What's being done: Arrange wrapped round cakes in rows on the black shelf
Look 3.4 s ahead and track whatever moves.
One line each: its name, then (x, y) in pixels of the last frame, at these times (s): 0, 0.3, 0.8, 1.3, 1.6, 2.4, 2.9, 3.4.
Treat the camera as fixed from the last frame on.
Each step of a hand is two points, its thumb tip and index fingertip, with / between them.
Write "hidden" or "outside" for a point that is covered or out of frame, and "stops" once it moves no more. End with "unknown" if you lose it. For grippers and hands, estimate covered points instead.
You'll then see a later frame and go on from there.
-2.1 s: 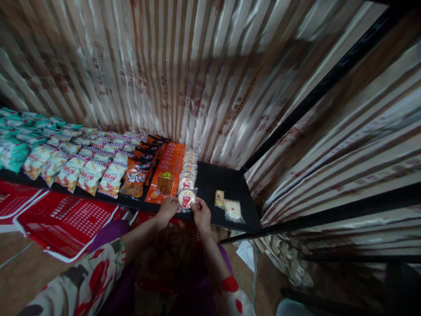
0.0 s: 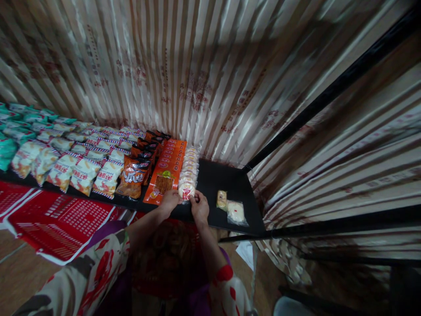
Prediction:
left hand: (181, 197)/(185, 196) (181, 197)/(185, 196) (180, 197)/(185, 196) (180, 196)/(185, 195) (181, 196)/(184, 194) (179, 205)/(182, 200) (180, 224)/(184, 220) (166, 250)/(172, 249)
right hand: (193, 196)/(194, 192) (192, 196)/(194, 192) (193, 196)/(194, 192) (192, 196)/(195, 191) (192, 196)/(195, 192) (194, 205)/(197, 199) (189, 219)/(189, 212) (172, 244)/(167, 241)

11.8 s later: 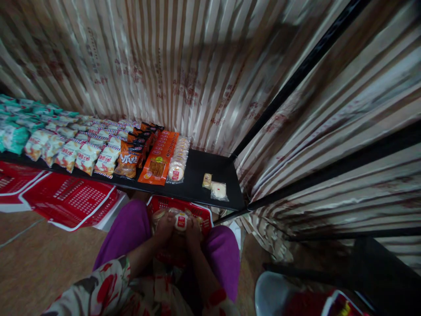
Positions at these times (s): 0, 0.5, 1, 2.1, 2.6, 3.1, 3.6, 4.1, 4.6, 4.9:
wrapped round white cake with red label: (181, 221) (185, 222) (188, 221) (196, 192) (200, 176) (203, 166) (201, 162) (200, 158) (200, 153) (198, 150)

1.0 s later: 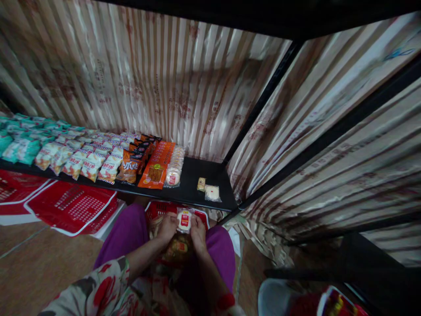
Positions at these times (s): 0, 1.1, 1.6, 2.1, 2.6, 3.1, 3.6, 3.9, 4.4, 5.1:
wrapped round white cake with red label: (184, 220) (190, 193) (194, 179) (196, 170) (195, 167) (195, 164) (194, 160) (193, 157) stops
left hand: (178, 221)/(177, 217) (182, 194)/(185, 193) (187, 184)/(190, 179) (194, 177)/(194, 174) (195, 173)/(194, 168) (195, 174)/(191, 167) (195, 170)/(191, 162) (194, 166)/(191, 160) (194, 162)/(191, 158) (194, 159)/(191, 158)
right hand: (193, 217)/(189, 216) (196, 192)/(195, 191) (197, 180)/(197, 178) (200, 174)/(199, 173) (199, 171)/(199, 170) (198, 168)/(197, 167) (197, 163)/(197, 162) (196, 160)/(196, 160) stops

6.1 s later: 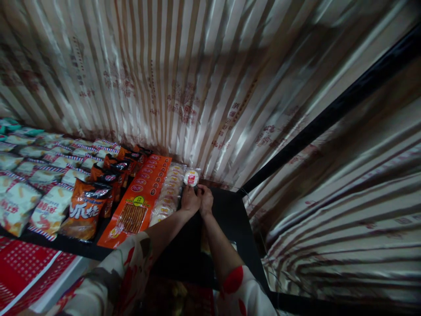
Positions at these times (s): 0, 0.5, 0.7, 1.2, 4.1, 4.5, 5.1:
left hand: (198, 192)/(194, 188) (198, 208)/(198, 209) (197, 216)/(197, 217) (191, 241)/(192, 245) outside/(149, 305) (138, 307)/(147, 302) (141, 304)/(148, 290)
right hand: (200, 191)/(197, 187) (201, 204)/(197, 200) (199, 211)/(195, 206) (193, 234)/(186, 228) outside outside outside

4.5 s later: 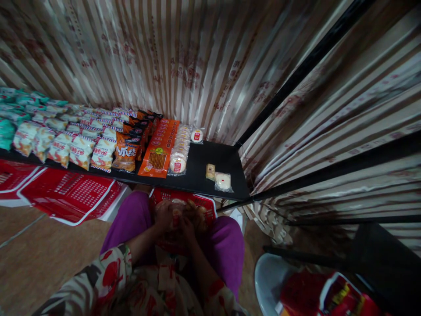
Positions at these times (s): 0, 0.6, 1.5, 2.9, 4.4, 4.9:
wrapped round white cake with red label: (176, 213) (180, 215) (189, 205) (204, 172) (201, 156) (201, 150)
left hand: (171, 207)/(175, 206) (173, 204)/(175, 200) (181, 205)/(183, 204) (195, 178)/(196, 171) (200, 162)/(196, 155) (202, 159)/(199, 152)
right hand: (180, 215)/(176, 219) (187, 212)/(182, 215) (197, 207)/(193, 209) (211, 172)/(207, 175) (207, 157)/(206, 157) (206, 153)/(204, 152)

